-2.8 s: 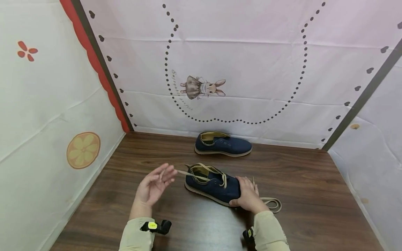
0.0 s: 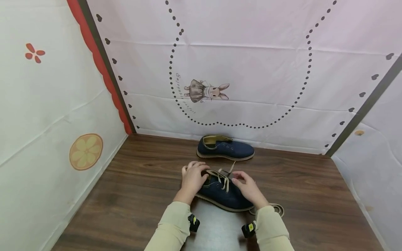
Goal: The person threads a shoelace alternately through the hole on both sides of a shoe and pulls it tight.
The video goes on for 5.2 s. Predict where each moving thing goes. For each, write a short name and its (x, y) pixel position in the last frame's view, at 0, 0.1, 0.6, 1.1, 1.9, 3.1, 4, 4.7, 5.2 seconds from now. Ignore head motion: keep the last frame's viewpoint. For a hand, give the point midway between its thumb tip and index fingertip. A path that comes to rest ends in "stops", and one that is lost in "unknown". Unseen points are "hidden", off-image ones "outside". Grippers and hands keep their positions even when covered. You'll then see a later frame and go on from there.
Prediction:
beige shoelace: (224, 179) (224, 178) (223, 179) (222, 177) (222, 177) (218, 185) (220, 181) stops
left hand: (201, 169) (201, 169) (195, 166) (207, 171) (208, 178) (206, 182) (208, 184) (201, 191) (199, 190)
right hand: (225, 175) (225, 177) (225, 179) (212, 183) (212, 185) (194, 211) (235, 190) (225, 182) (219, 149)

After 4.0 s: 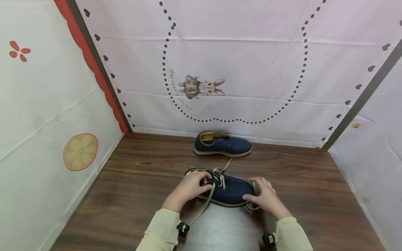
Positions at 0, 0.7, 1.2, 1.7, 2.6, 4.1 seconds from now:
navy blue shoe: (220, 189) (220, 188) (217, 184) (213, 174) (210, 143) (209, 144)
navy blue shoe: (222, 145) (222, 145) (221, 145) (243, 132) (223, 179) (219, 185)
beige shoelace: (253, 205) (253, 205) (253, 205) (253, 205) (253, 205) (273, 201)
left hand: (205, 182) (198, 189) (197, 188) (192, 172) (193, 145) (192, 169)
right hand: (233, 187) (223, 179) (216, 145) (245, 130) (218, 176) (250, 173)

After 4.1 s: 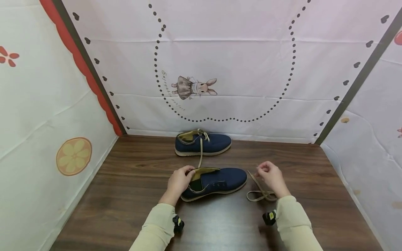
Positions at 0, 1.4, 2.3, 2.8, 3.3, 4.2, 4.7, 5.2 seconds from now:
beige shoelace: (260, 193) (236, 198) (224, 183) (228, 178) (235, 172) (232, 193) (219, 194) (207, 198)
left hand: (187, 169) (213, 190) (214, 191) (213, 190) (213, 194) (214, 196) (197, 195) unknown
right hand: (244, 171) (214, 186) (248, 126) (287, 115) (278, 121) (227, 168) (226, 167) (214, 181)

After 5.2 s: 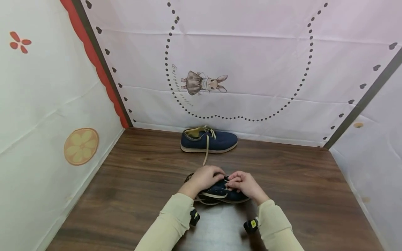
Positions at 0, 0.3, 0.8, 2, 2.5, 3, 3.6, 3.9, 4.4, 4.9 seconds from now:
beige shoelace: (215, 197) (216, 195) (216, 195) (223, 177) (225, 183) (227, 203) (227, 203) (227, 203) (226, 202) (225, 198)
right hand: (220, 180) (218, 178) (216, 173) (227, 187) (228, 188) (217, 188) (216, 189) (216, 188) (217, 188) (211, 190)

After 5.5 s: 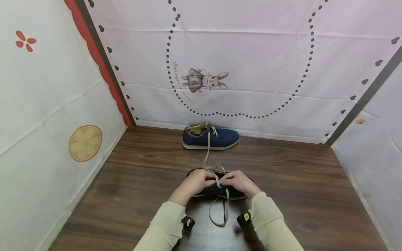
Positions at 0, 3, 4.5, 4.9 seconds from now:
beige shoelace: (226, 192) (226, 180) (226, 177) (227, 176)
left hand: (209, 180) (207, 174) stops
right hand: (212, 180) (224, 164) (214, 167) (228, 182)

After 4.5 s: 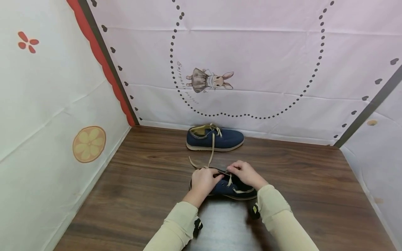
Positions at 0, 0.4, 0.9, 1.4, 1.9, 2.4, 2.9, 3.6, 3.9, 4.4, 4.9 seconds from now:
beige shoelace: (231, 179) (232, 179) (228, 177) (223, 173) (219, 173) (227, 178) (229, 179) (230, 180) (229, 180) (230, 179) (220, 180)
left hand: (215, 173) (213, 174) (194, 161) (174, 151) (177, 151) (207, 171) (212, 180) (210, 180) (211, 178) (214, 184) (178, 171)
right hand: (219, 169) (232, 184) (227, 185) stops

